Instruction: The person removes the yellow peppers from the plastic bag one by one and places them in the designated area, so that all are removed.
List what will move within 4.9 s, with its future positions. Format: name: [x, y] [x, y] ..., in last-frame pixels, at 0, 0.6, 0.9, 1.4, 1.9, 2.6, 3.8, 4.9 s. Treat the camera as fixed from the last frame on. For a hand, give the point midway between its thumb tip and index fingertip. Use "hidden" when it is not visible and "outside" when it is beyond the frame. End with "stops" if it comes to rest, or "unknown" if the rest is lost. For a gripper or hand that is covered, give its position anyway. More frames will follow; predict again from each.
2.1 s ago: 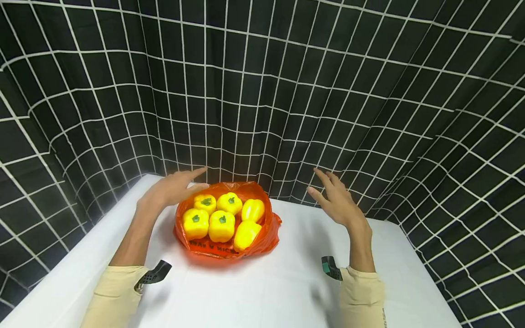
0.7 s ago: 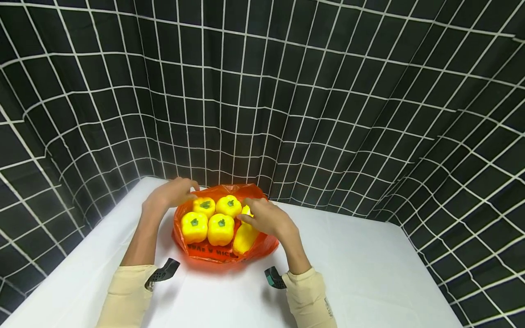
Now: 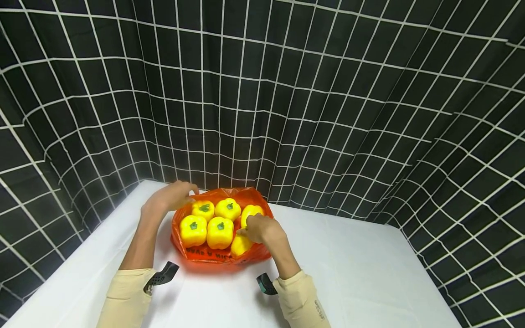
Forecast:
yellow bell pepper: [241, 244] [241, 245] [242, 239] [250, 217] [294, 201] [312, 215] [308, 224] [308, 224]
right hand: [249, 235] [243, 227] [243, 225] [257, 212] [296, 200] [316, 215] [311, 221] [251, 191]

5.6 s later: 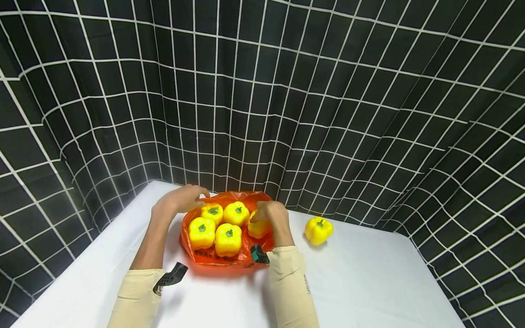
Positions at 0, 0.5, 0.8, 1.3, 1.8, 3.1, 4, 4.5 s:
yellow bell pepper: [258, 224] [259, 225] [261, 217] [263, 202] [297, 199] [344, 244] stops
right hand: [260, 217] [257, 216] [258, 207] [265, 194] [303, 198] [349, 238] [347, 235] [346, 235]

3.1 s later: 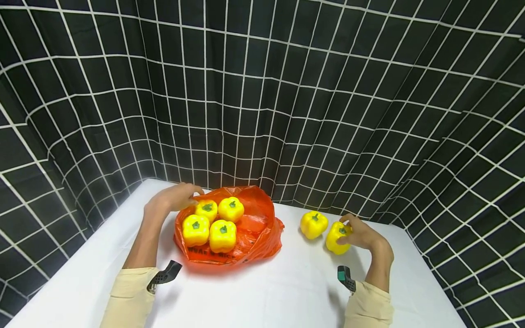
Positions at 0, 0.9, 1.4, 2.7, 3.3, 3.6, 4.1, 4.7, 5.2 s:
right hand: [344, 232] [342, 229] [340, 229] [340, 228] [338, 219] [322, 213] [274, 206] [231, 215] [222, 238]

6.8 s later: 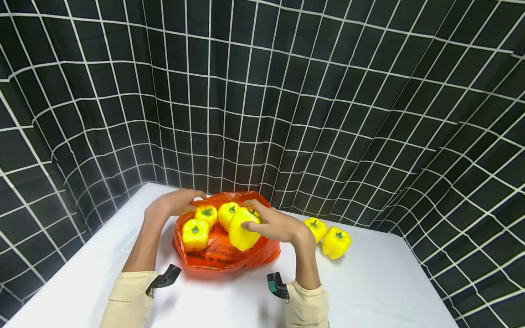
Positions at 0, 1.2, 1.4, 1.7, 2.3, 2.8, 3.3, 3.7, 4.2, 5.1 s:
yellow bell pepper: [244, 229] [369, 231] [367, 249] [359, 256] stops
right hand: [246, 216] [375, 228] [374, 245] [366, 253] [365, 252] [366, 249] [368, 235] [335, 205] [283, 192] [229, 211]

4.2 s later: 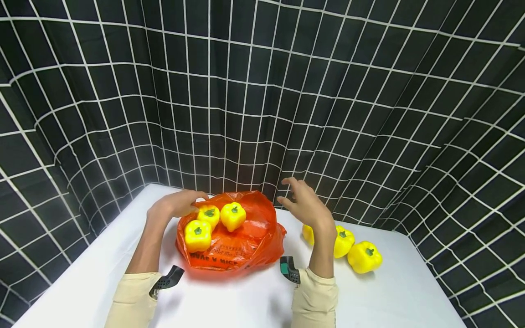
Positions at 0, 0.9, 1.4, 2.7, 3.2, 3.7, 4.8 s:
yellow bell pepper: [233, 216] [230, 216] [229, 216] [301, 229] [301, 245] stops
right hand: [285, 192] [232, 211] [229, 214] [305, 228] [308, 245] [311, 249] [293, 231]

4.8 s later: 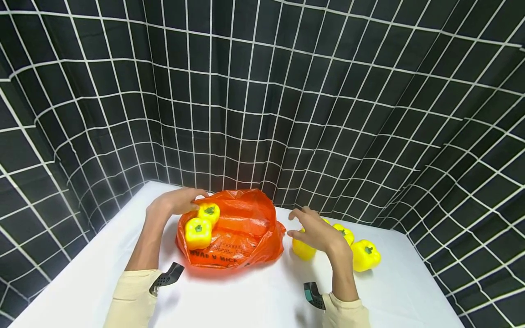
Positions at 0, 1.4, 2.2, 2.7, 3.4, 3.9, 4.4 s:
yellow bell pepper: [198, 232] [196, 233] [202, 234] [227, 226] [303, 223] [338, 245] [330, 261]
right hand: [294, 230] [200, 236] [207, 233] [232, 223] [309, 216] [345, 241] [341, 261]

